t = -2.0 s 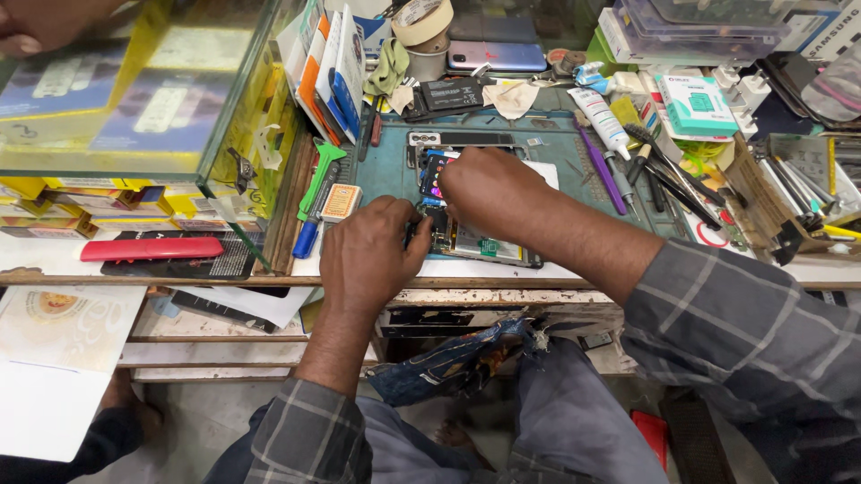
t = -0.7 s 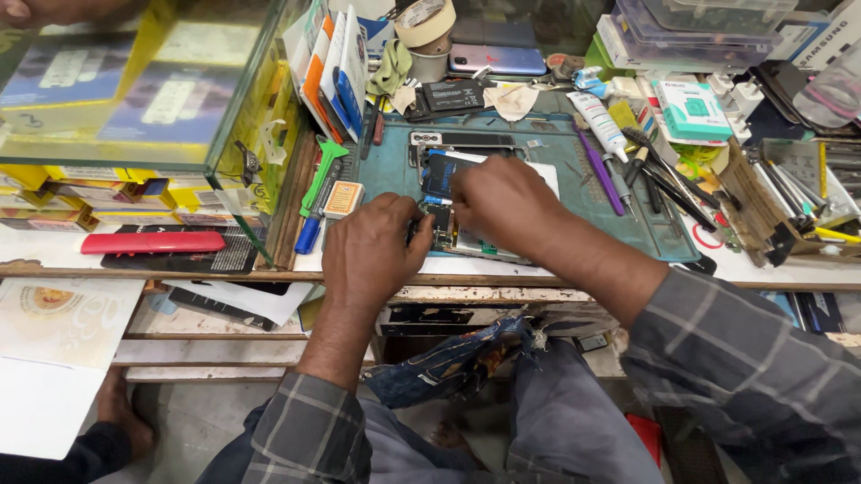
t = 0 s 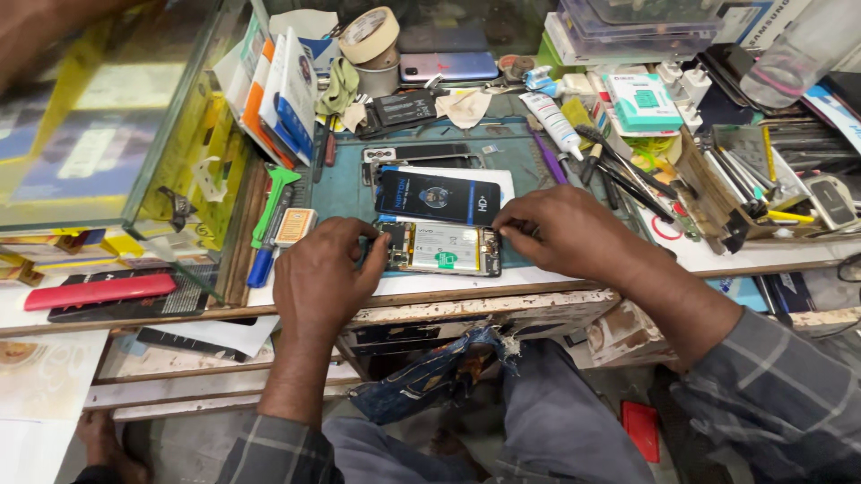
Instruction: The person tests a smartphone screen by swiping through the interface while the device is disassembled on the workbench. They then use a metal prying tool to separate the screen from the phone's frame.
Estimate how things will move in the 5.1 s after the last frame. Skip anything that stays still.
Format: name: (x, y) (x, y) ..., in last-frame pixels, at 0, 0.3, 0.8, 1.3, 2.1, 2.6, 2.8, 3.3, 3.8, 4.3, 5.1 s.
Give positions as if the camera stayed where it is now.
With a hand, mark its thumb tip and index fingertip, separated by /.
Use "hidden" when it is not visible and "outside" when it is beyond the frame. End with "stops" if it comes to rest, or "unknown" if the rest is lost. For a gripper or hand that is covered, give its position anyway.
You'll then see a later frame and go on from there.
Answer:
thin metal prying tool: hidden hidden hidden hidden hidden (632, 167) (664, 182) (651, 209) (626, 222) (579, 235) (577, 235)
left hand: (387, 239)/(371, 235) (388, 239)/(373, 236) (385, 240)/(372, 235) (381, 238)/(369, 234) (376, 233)/(366, 234) (377, 235)/(368, 234) (377, 236)/(366, 234) (377, 230)/(365, 223) (394, 227)/(368, 207) (396, 228)/(373, 223) (393, 226)/(372, 221)
right hand: (506, 233)/(499, 224) (504, 237)/(505, 226) (517, 224)/(518, 211) (631, 167)/(626, 153) (655, 169)/(643, 168) (635, 209)/(658, 206) (687, 190)/(685, 182) (682, 192)/(678, 182) (595, 231)/(597, 223) (564, 242)/(563, 237) (559, 243)/(556, 237)

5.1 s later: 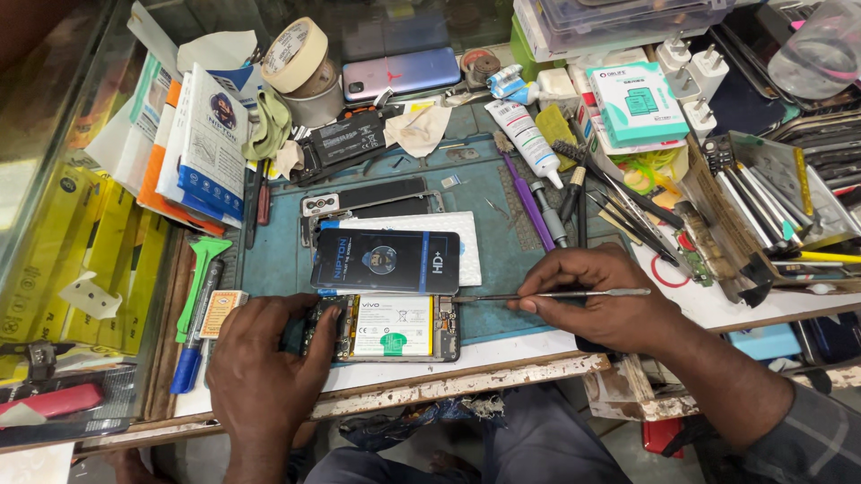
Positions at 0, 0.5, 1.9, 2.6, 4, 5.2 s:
black replacement screen with blue HD+ label: (385, 261) (385, 261) (385, 261) (385, 261) (384, 224) (388, 130)
white foam sheet: (410, 225) (410, 225) (410, 225) (410, 225) (403, 240) (403, 150)
thin metal prying tool: (552, 296) (549, 298) (548, 306) (544, 260) (521, 268) (521, 268)
left hand: (331, 312)/(308, 307) (330, 311)/(307, 309) (326, 310)/(304, 305) (324, 319)/(302, 314) (316, 331)/(296, 327) (320, 326)/(304, 323)
right hand: (531, 307)/(527, 298) (531, 312)/(527, 299) (533, 315)/(531, 306) (561, 257)/(521, 237) (396, 230)/(387, 202) (398, 137)/(397, 105)

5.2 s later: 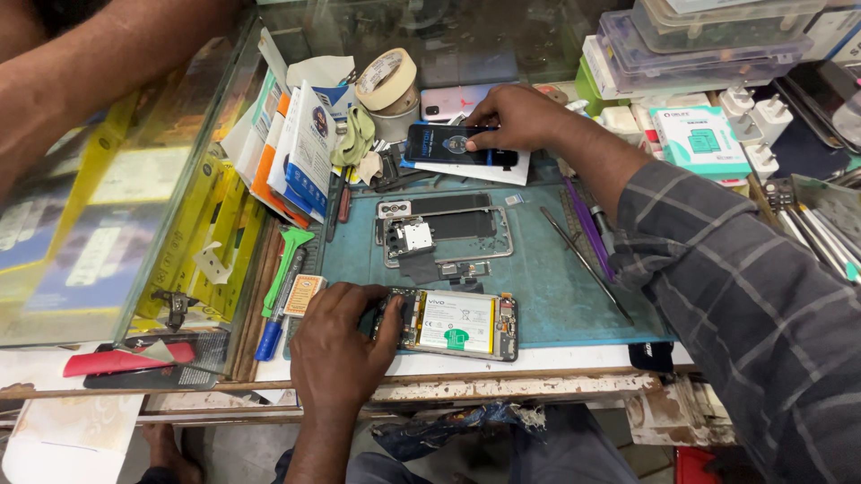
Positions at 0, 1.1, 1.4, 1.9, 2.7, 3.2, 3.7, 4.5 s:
disassembled smartphone with exposed battery: (448, 324) (445, 323) (443, 322) (445, 319) (537, 425) (561, 477) outside outside
left hand: (396, 302)/(381, 298) (389, 298)/(374, 291) (387, 299)/(374, 291) (395, 303)/(372, 281) (461, 405)/(457, 379) (497, 443)/(494, 417) outside/(491, 435) outside/(489, 418)
right hand: (470, 152)/(471, 124) (504, 371)/(503, 305) (489, 377)/(487, 278) (481, 365)/(474, 277) outside/(657, 362) outside/(605, 451) outside outside

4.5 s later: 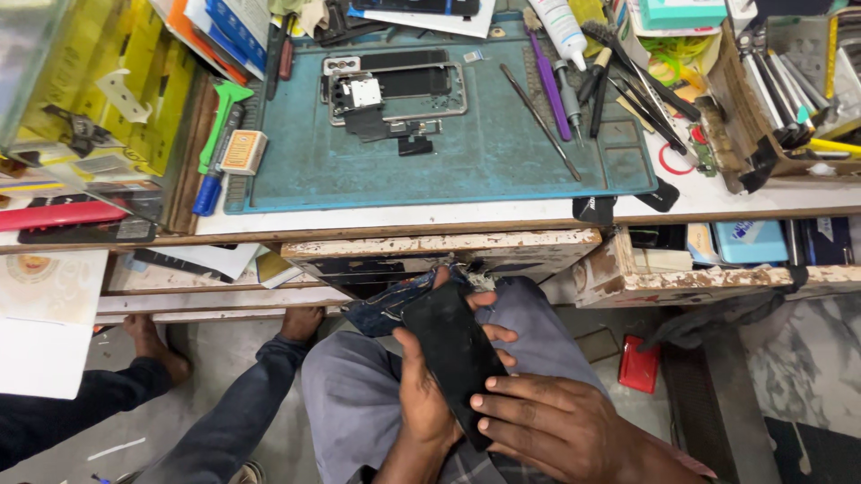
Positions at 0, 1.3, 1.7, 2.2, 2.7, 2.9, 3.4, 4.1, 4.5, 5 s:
disassembled smartphone with exposed battery: (456, 363) (468, 354) (458, 348) (468, 347) (471, 345) (472, 345) (465, 341) stops
left hand: (390, 330)/(444, 269) (399, 307)/(472, 263) (391, 308)/(465, 263) (403, 305)/(473, 262) (407, 303)/(475, 263) (410, 301)/(476, 264) (404, 302)/(468, 263) stops
right hand: (500, 448)/(488, 423) (687, 41)/(673, 17) (717, 41)/(700, 22) (675, 75)/(654, 53) (746, 69)/(724, 57) (663, 77)/(644, 46) (618, 57)/(638, 50) (577, 70)/(598, 35) outside (490, 25)/(512, 3)

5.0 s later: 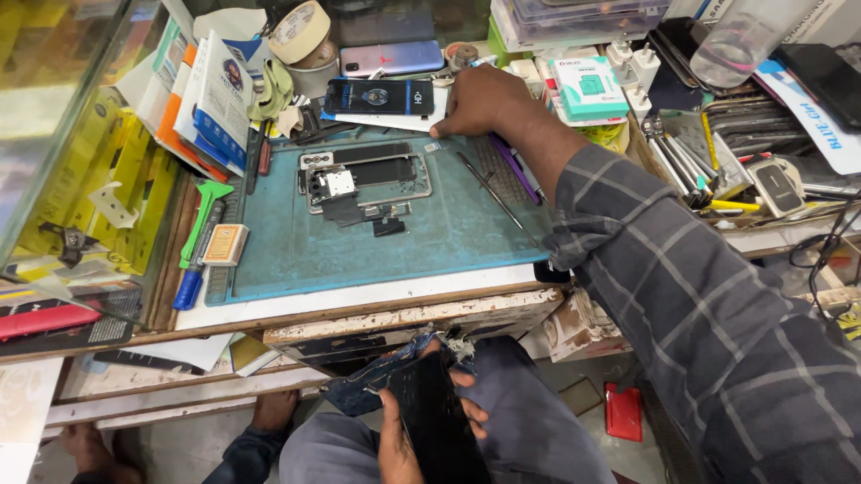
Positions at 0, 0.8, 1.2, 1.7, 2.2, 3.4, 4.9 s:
disassembled smartphone with exposed battery: (437, 423) (436, 423) (435, 429) (450, 449) outside outside outside
small thin metal blade: hidden (437, 124) (476, 117) (526, 368) (552, 445) (664, 469) outside
left hand: (377, 390)/(435, 347) (377, 391)/(432, 347) (373, 395)/(433, 348) (386, 396)/(459, 351) (361, 453)/(432, 399) (397, 465)/(460, 416) outside
right hand: (440, 136)/(457, 119) (448, 128)/(456, 117) (472, 119)/(474, 110) (547, 364)/(536, 352) (575, 458)/(566, 448) outside/(671, 475) outside

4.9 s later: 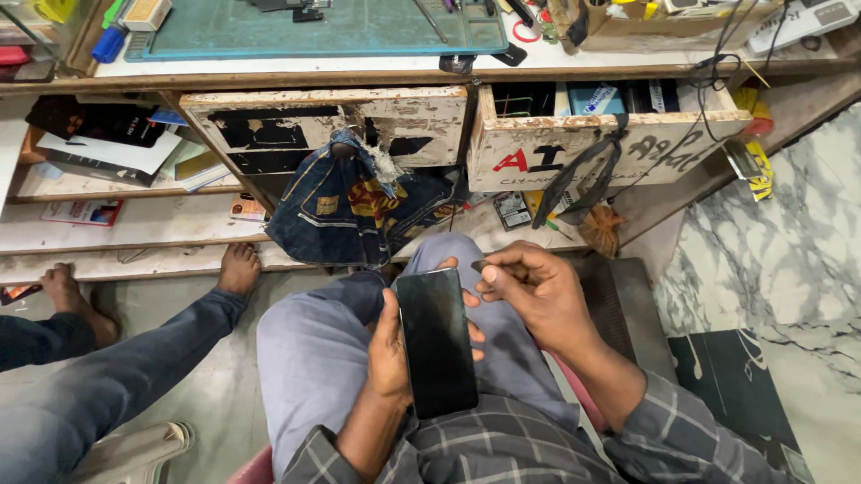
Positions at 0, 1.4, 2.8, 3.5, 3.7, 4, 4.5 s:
disassembled smartphone with exposed battery: (436, 343) (453, 368) (460, 371) (464, 369) (465, 368) (463, 365) (457, 368)
small thin metal blade: (479, 266) (479, 294) (492, 300) (497, 300) (501, 305) (499, 300) (490, 302)
left hand: (381, 287)/(452, 263) (411, 311)/(480, 316) (422, 311)/(492, 323) (428, 309)/(488, 292) (431, 309)/(491, 295) (424, 308)/(488, 301) (422, 308)/(485, 296)
right hand: (492, 273)/(484, 265) (498, 299)/(480, 292) (502, 299)/(484, 299) (504, 303)/(496, 300) (511, 310)/(507, 307) (507, 303)/(504, 308) (500, 307)/(503, 314)

